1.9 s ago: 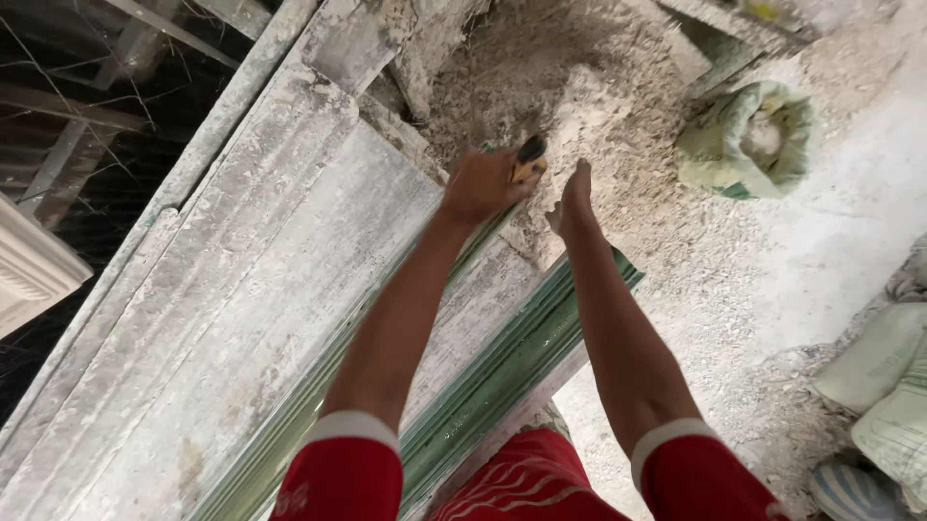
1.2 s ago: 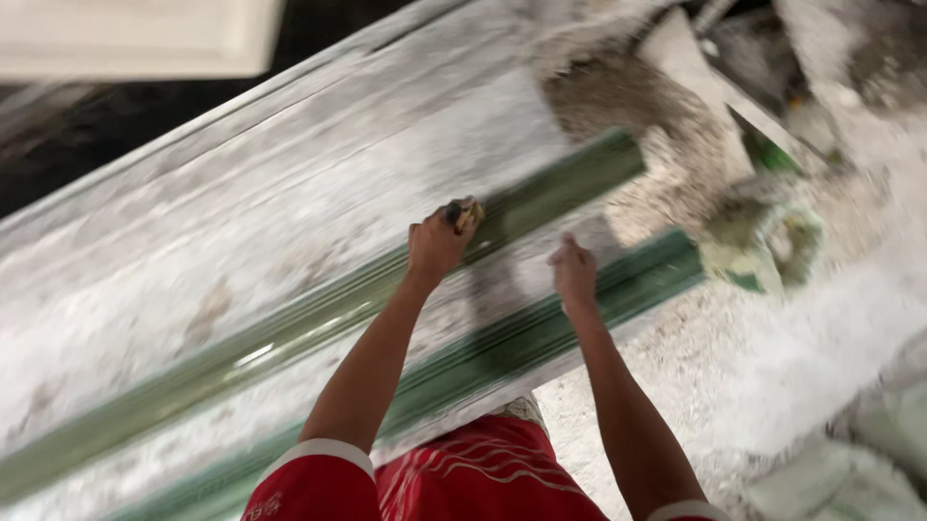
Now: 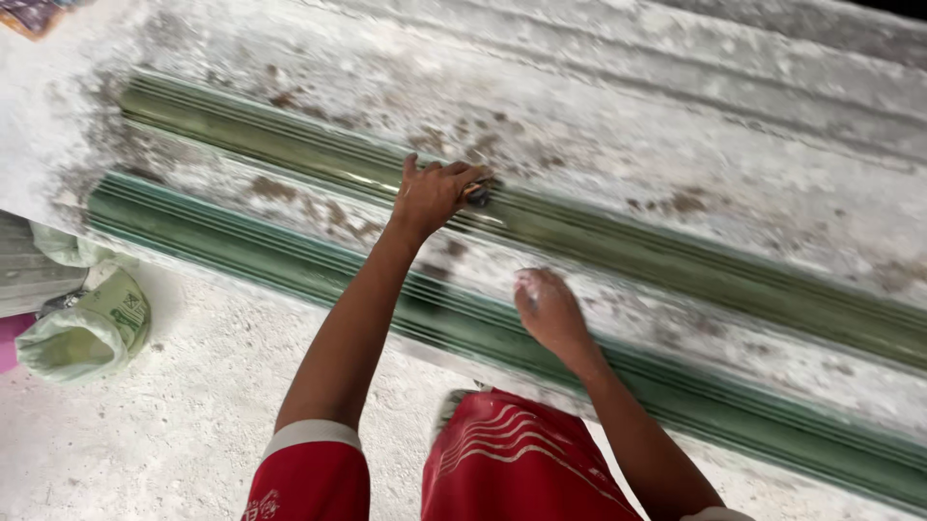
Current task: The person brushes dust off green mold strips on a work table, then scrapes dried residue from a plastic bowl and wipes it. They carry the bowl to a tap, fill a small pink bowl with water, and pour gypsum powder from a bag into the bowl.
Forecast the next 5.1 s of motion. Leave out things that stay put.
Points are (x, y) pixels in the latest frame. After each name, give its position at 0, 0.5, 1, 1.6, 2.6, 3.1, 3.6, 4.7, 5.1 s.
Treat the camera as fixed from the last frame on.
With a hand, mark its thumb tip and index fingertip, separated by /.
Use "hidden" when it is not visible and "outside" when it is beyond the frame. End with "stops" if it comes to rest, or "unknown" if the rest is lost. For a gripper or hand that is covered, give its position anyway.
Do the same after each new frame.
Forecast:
wooden-handled paintbrush: (477, 191) (305, 149) (183, 108) (323, 148) (859, 314) outside outside (915, 500) (690, 389)
left hand: (466, 199)/(484, 169) (297, 153)/(313, 127) (184, 117)/(189, 91) (335, 152)/(334, 144) (879, 330)/(872, 301) outside outside (913, 503)/outside (700, 401)/(697, 366)
right hand: (519, 289)/(521, 279) (442, 263)/(463, 277) (478, 258)/(490, 274) (505, 294)/(505, 291) (821, 504)/(811, 484) outside outside outside (883, 447)/(890, 422)

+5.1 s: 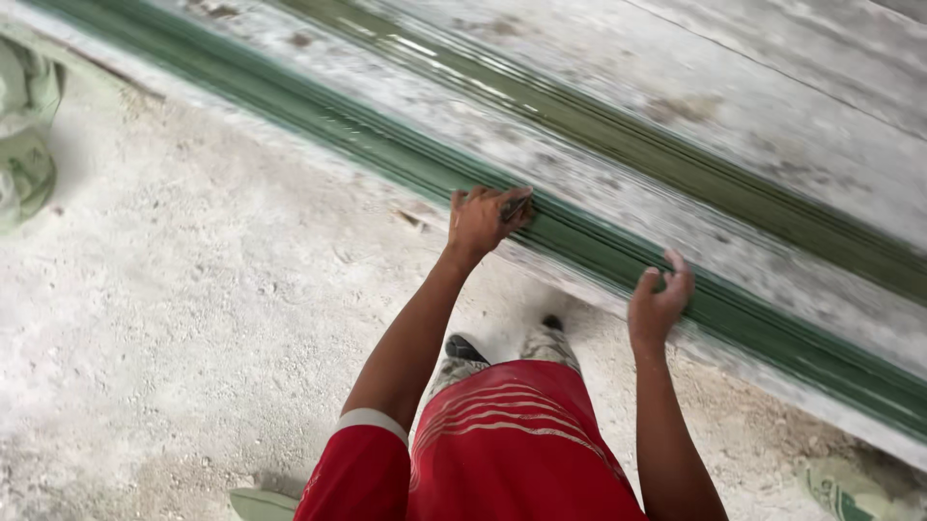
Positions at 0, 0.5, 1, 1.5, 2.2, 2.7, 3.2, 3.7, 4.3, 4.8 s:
wooden-handled paintbrush: (517, 210) (328, 131) (153, 51) outside (241, 60) (436, 133) (642, 239) (825, 343) outside (926, 430)
left hand: (524, 221)/(525, 189) (325, 139)/(327, 102) (154, 57)/(144, 21) (40, 0)/outside (227, 72)/(236, 72) (437, 150)/(447, 142) (661, 258)/(662, 249) (858, 368)/(850, 353) outside outside
right hand: (660, 267)/(672, 253) (446, 154)/(447, 142) (261, 87)/(261, 67) (202, 64)/(213, 52) (322, 199)/(333, 190) (441, 321)/(453, 314) (580, 395)/(585, 387) (788, 476)/(792, 469) outside outside

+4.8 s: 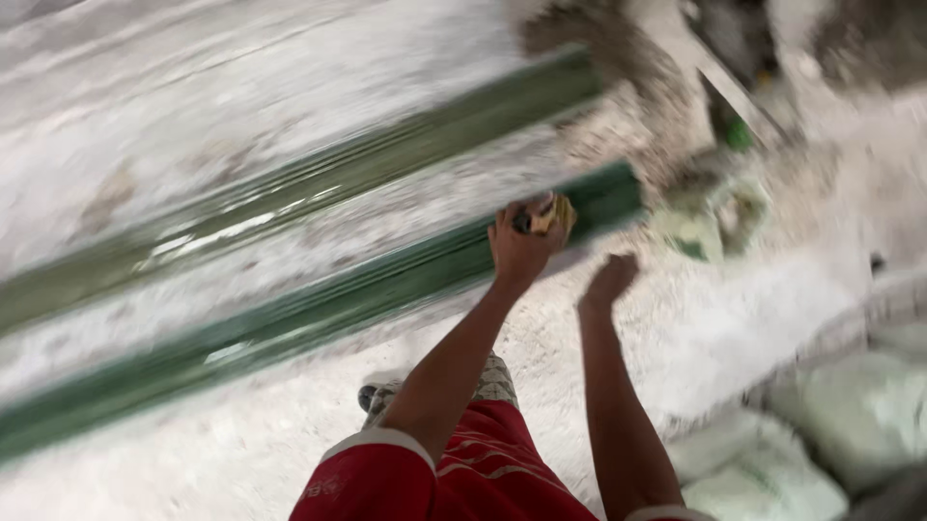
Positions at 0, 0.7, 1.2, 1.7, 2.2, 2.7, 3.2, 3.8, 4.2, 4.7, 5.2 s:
wooden-handled paintbrush: (542, 219) (21, 417) outside outside outside outside outside outside stops
left hand: (556, 225)/(546, 195) (101, 382)/(76, 382) outside outside outside outside outside outside outside outside outside
right hand: (615, 242)/(633, 233) (191, 351)/(184, 329) outside outside outside outside outside outside outside outside outside

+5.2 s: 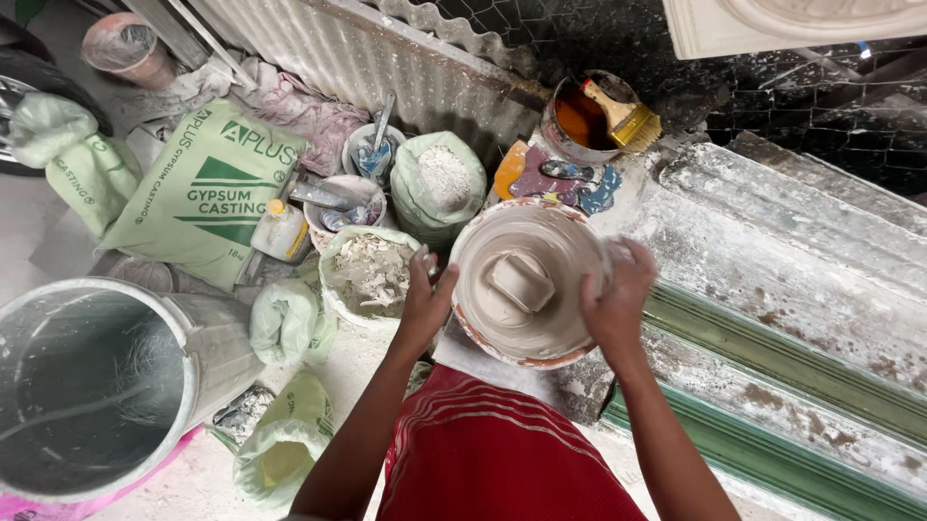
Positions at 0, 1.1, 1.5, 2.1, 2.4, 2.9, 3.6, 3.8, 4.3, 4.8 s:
small black rectangular scoop: (519, 282) (530, 287) (538, 288) (556, 276) (549, 286) (538, 290) (510, 292) (510, 292) (510, 292) hidden
green sack of plaster scraps: (371, 275) (371, 275) (371, 275) (371, 275) (371, 275) (371, 275) (371, 275) (371, 275) (380, 276) (352, 281)
left hand: (459, 268)/(429, 252) (528, 269)/(499, 252) (537, 266)/(513, 258) (573, 299)/(534, 251) (558, 291)/(550, 253) (515, 256)/(521, 235) (391, 305)/(377, 295) (373, 332)/(363, 331) (344, 269)/(337, 285) (315, 267)/(314, 283)
right hand: (581, 274)/(598, 248) (558, 268)/(555, 269) (569, 263)/(529, 266) (589, 278)/(554, 300) (570, 289)/(575, 252) (530, 318)/(567, 274) (460, 355)/(464, 344) (371, 375)/(366, 377) (421, 249)/(431, 272) (400, 277)/(415, 279)

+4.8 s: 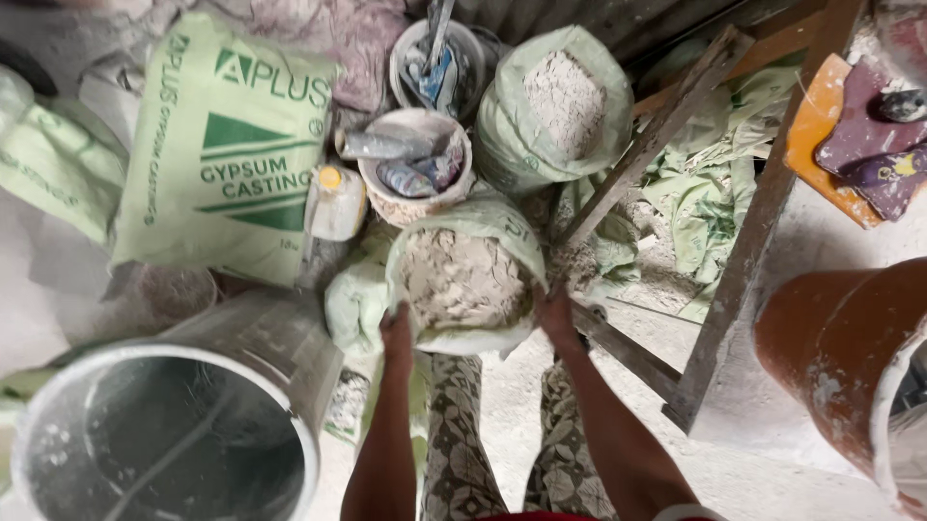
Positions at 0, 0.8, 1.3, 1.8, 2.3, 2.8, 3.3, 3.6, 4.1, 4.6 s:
green sack of plaster scraps: (466, 279) (496, 276) (502, 342) (524, 405) (471, 329) (486, 347) (490, 336) (476, 320) (494, 340) (506, 278)
left hand: (413, 269)/(407, 281) (438, 292)/(444, 318) (446, 357)/(464, 365) (434, 457)/(448, 454) (416, 320)/(411, 338) (423, 366)/(445, 384) (436, 348)/(421, 358) (421, 306)/(420, 324) (427, 350)/(439, 358) (474, 281)/(476, 318)
right hand: (533, 265)/(545, 259) (521, 219)/(543, 231) (560, 273)/(557, 273) (632, 350)/(621, 334) (503, 263)/(519, 299) (550, 281)/(547, 290) (559, 267)/(555, 264) (516, 253)/(531, 284) (569, 270)/(570, 266) (554, 213)/(557, 227)

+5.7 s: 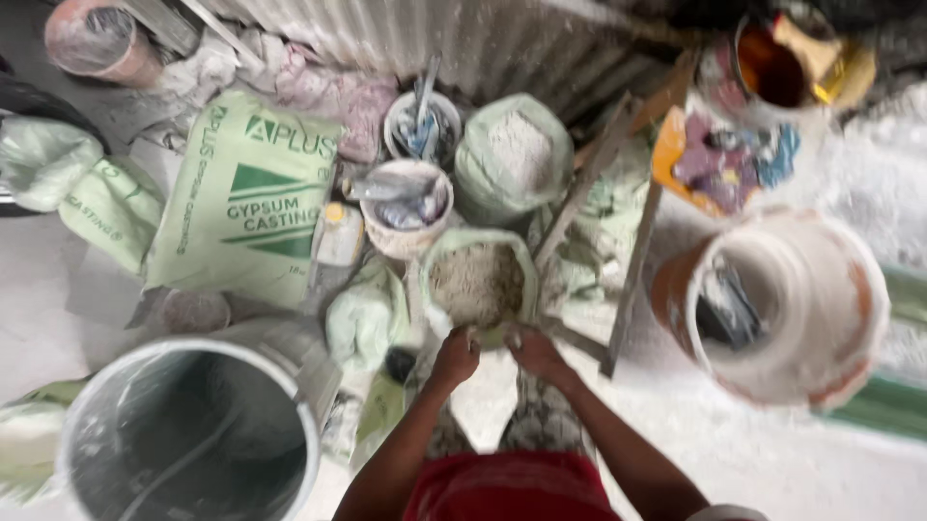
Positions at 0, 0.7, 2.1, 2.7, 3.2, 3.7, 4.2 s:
plaster-coated orange bucket: (775, 307) (775, 307) (775, 307) (719, 291) (693, 341) (729, 325) (692, 264)
small black rectangular scoop: (729, 307) (729, 307) (745, 285) (664, 180) (675, 201) (721, 191) hidden
left hand: (486, 328)/(480, 316) (654, 293)/(637, 248) (718, 250)/(697, 225) (633, 204)/(593, 209) (642, 163)/(650, 170) (641, 228)/(645, 232) (602, 257)/(620, 253)
right hand: (493, 337)/(489, 329) (770, 329)/(786, 307) (780, 257)/(737, 251) (813, 276)/(838, 244) (786, 386)/(773, 370) (837, 369)/(810, 340) (792, 259)/(724, 247)

